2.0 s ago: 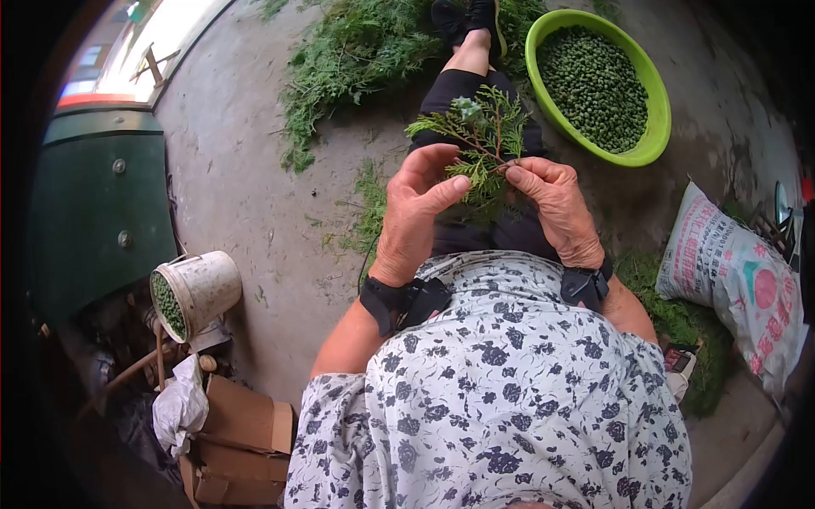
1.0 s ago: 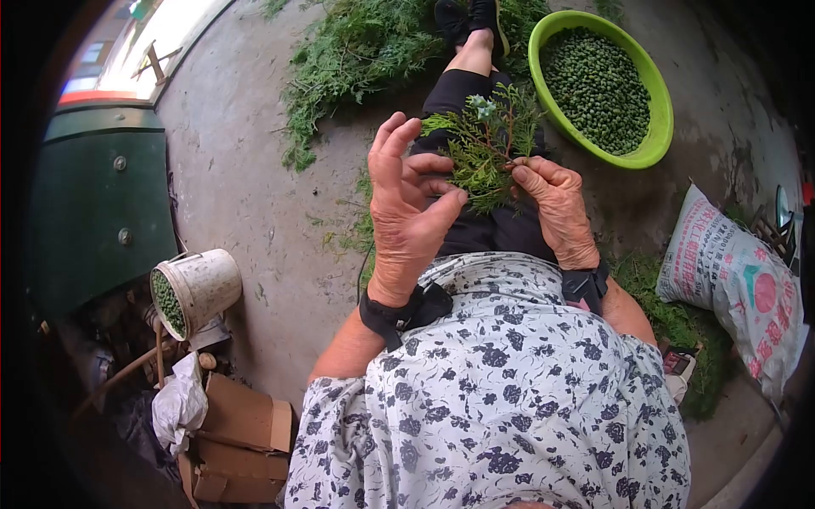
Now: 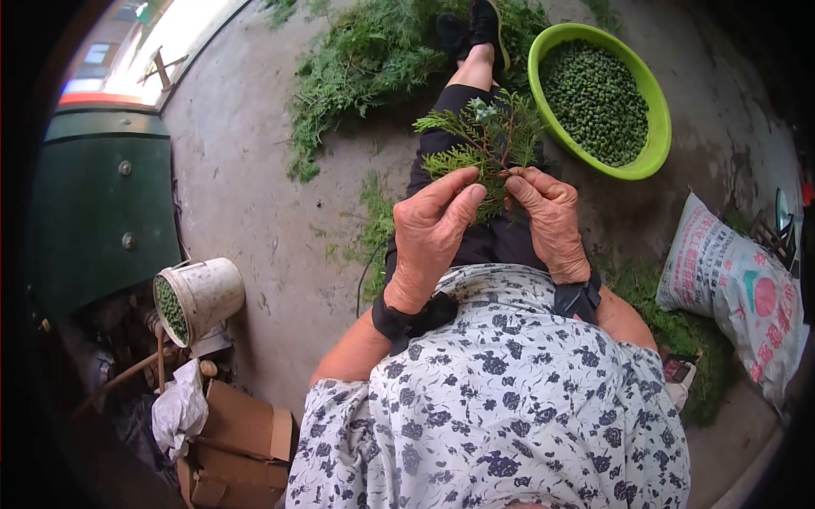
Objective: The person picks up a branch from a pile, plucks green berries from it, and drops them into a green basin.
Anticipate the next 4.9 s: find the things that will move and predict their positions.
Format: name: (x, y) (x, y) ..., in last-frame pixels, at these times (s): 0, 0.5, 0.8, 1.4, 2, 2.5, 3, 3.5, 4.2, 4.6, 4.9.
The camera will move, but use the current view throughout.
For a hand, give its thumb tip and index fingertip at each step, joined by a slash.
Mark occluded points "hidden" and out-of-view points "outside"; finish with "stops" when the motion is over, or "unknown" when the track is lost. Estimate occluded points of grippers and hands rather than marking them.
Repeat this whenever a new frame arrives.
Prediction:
cypress sprig: (484, 150) (460, 167) (461, 175) (471, 187) (467, 195) (470, 200) (476, 205) (479, 209) stops
handful of green berries: (481, 111) (438, 140) (434, 150) (462, 157) (473, 170) (480, 177) (487, 182) (492, 190) (527, 160) (500, 190) (505, 185)
left hand: (477, 192)/(472, 172) (454, 169)/(456, 161) (450, 173)/(452, 165) (459, 180)/(464, 170) (467, 188)/(480, 180) (471, 193)/(481, 188) (477, 193)/(483, 189) (477, 199)/(482, 198) (477, 202)/(480, 205) (480, 202)/(477, 203) (483, 199)/(486, 200)
right hand: (511, 183)/(505, 175) (484, 206)/(480, 199) (512, 176)/(509, 171) (508, 173)/(503, 168) (484, 191)/(476, 191) (506, 168)/(491, 170) (498, 172)/(498, 168) (510, 173)/(497, 162) (517, 163)/(512, 160) (487, 202)/(487, 185) (495, 189)/(486, 187)

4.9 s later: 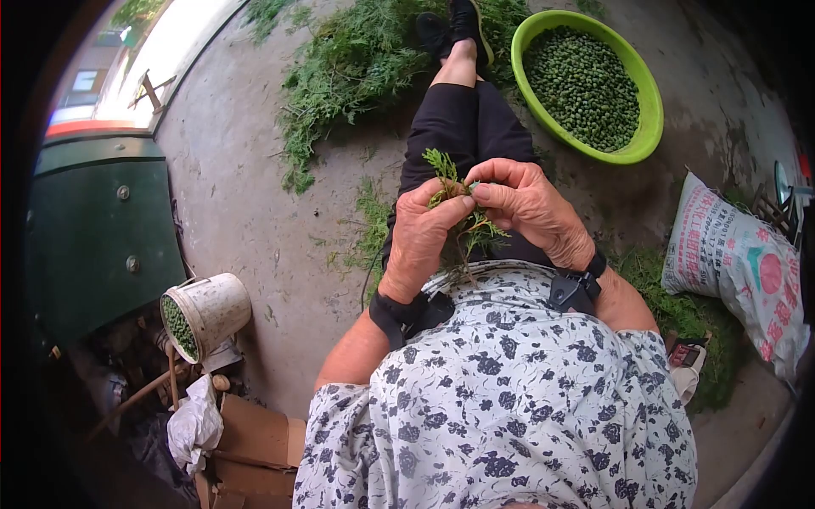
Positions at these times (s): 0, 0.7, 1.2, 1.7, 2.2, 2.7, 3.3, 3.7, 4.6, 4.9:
cypress sprig: (463, 214) (464, 210) (441, 198) (430, 213) (362, 252) (306, 87) hidden hidden hidden hidden
cypress sprig with green berries: hidden hidden hidden hidden hidden hidden (306, 125) (315, 126) (353, 140) (353, 103)
handful of green berries: (488, 184) (497, 175) (609, 111) hidden hidden hidden hidden hidden hidden hidden
left hand: (468, 200)/(471, 200) (459, 193)/(462, 187) (421, 180)/(425, 176) (412, 217)/(413, 206) (344, 247)/(347, 248) (284, 91)/(291, 87) (317, 164)/(313, 171) (310, 150)/(308, 153) (366, 171)/(361, 168) (363, 151)/(356, 141)
right hand: (478, 189)/(469, 187) (504, 160)/(483, 159) (622, 100)/(609, 97) (666, 84)/(663, 87) (538, 128)/(534, 125) (503, 172)/(498, 160) (505, 147)/(502, 138) (505, 142)/(507, 138) (498, 139)/(497, 134) (416, 139)/(414, 136)

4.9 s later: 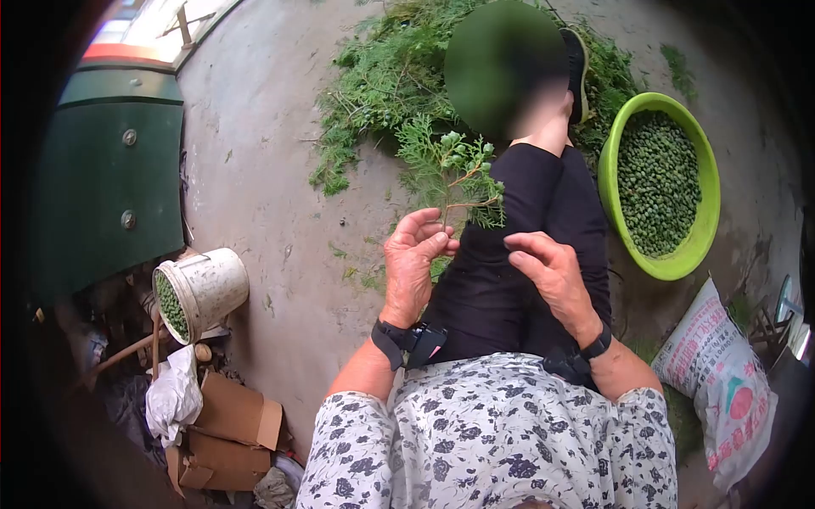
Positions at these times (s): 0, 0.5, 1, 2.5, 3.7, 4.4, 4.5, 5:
cypress sprig with green berries: (451, 172) (573, 289) (576, 345) (554, 351) (545, 350) (545, 350) (547, 355) (547, 346)
left hand: (445, 233)/(436, 212) (510, 314)/(495, 280) (589, 348)/(590, 351) (569, 371)/(566, 364) (561, 370)/(561, 365) (568, 357)/(562, 355) (569, 362)/(563, 362) (564, 366)/(556, 366)
right hand: (516, 256)/(512, 247) (554, 313)/(546, 304) (570, 372)/(560, 380) (605, 346)/(606, 334) (602, 346)/(597, 330) (616, 338)/(611, 324) (615, 342)/(601, 332) (617, 334)/(606, 329)

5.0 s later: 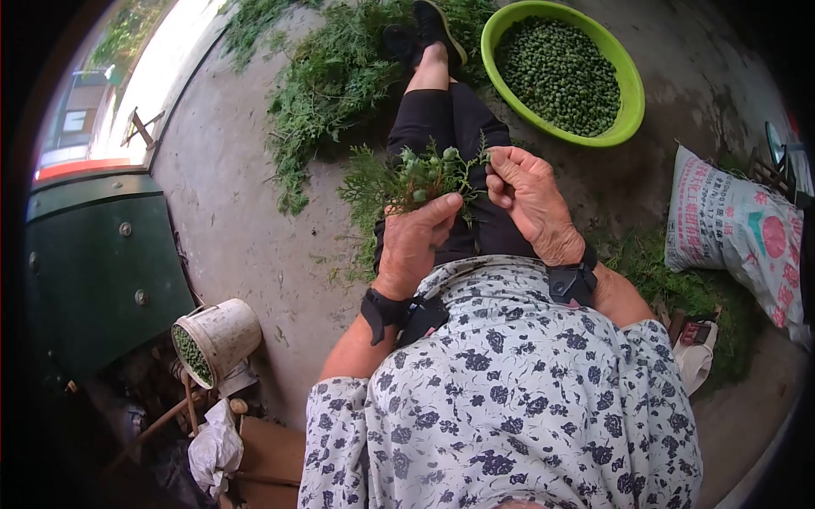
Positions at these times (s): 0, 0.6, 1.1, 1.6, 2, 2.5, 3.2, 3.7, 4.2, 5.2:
left hand: (453, 198)/(448, 205) (445, 176)/(445, 180) (443, 187)/(441, 194) (453, 192)/(453, 184) (461, 192)/(459, 184) (450, 188)/(451, 185) (440, 188)/(457, 192) (442, 184)/(450, 186) (450, 195)/(458, 199) (444, 196)/(444, 200)
right hand: (498, 152)/(488, 156) (466, 181)/(460, 184) (502, 152)/(490, 149) (587, 87)/(568, 86) (466, 177)/(457, 162) (467, 176)/(462, 162) (479, 161)/(469, 150) (470, 173)/(474, 163) (468, 174)/(458, 182) (524, 143)/(502, 139)

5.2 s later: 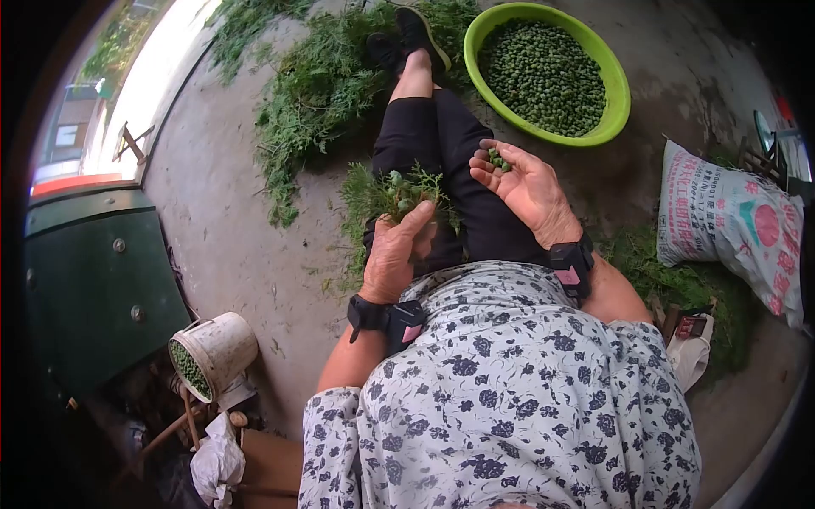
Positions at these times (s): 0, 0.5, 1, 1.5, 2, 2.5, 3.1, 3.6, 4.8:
cypress sprig with green berries: (397, 196) (393, 182) (393, 190) (403, 187) (421, 187) (400, 187) (403, 186) (409, 188) (426, 188)
handful of green berries: (498, 160) (449, 184) (485, 171) hidden hidden hidden hidden hidden hidden
left hand: (428, 205)/(428, 208) (444, 195)/(441, 189) (437, 207)/(435, 205) (429, 205)/(438, 196) (432, 201)/(436, 188) (427, 197)/(422, 184) (438, 203)/(421, 189) (436, 204)/(423, 190) (439, 210)/(449, 202)
right hand: (506, 147)/(484, 144) (458, 183)/(445, 173) (493, 164)/(486, 159) (574, 91)/(557, 84) (457, 174)/(456, 168) (453, 216)/(443, 207) (449, 201)/(448, 195) (469, 186)/(464, 184) (450, 204)/(442, 193)

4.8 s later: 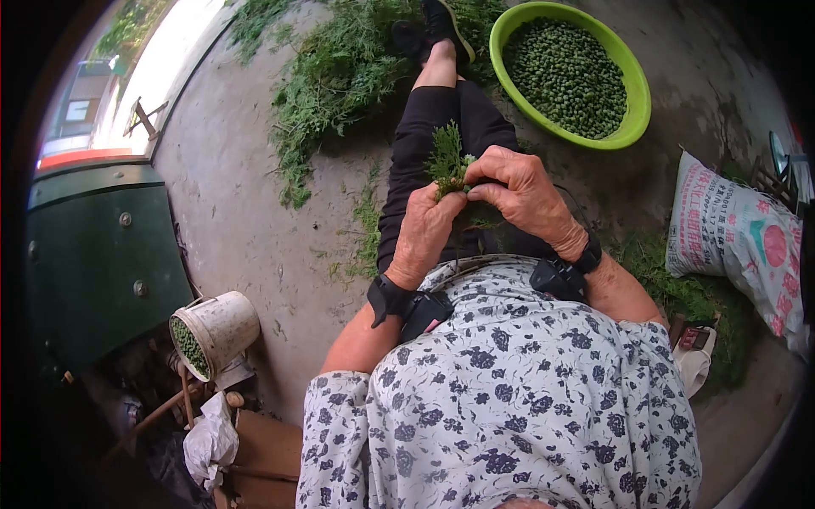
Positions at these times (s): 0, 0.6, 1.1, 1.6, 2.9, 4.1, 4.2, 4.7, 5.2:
cypress sprig with green berries: (452, 176) (457, 181) (461, 186) (465, 186) (458, 192) (454, 191) (456, 190) (460, 193) (453, 193)
left hand: (463, 199)/(473, 192) (463, 200)/(475, 198) (448, 198)/(470, 194) (468, 187)/(477, 194) (457, 191)/(463, 188) (448, 185)/(463, 193) (449, 186)/(463, 191) (453, 181)/(458, 183) (440, 183)/(445, 180)
right hand: (475, 193)/(469, 181) (476, 198)/(474, 190) (490, 168)/(481, 157) (486, 161)/(488, 155) (475, 160)/(463, 163) (481, 175)/(472, 164) (477, 178)/(471, 167) (484, 171)/(479, 162) (500, 154)/(485, 144)

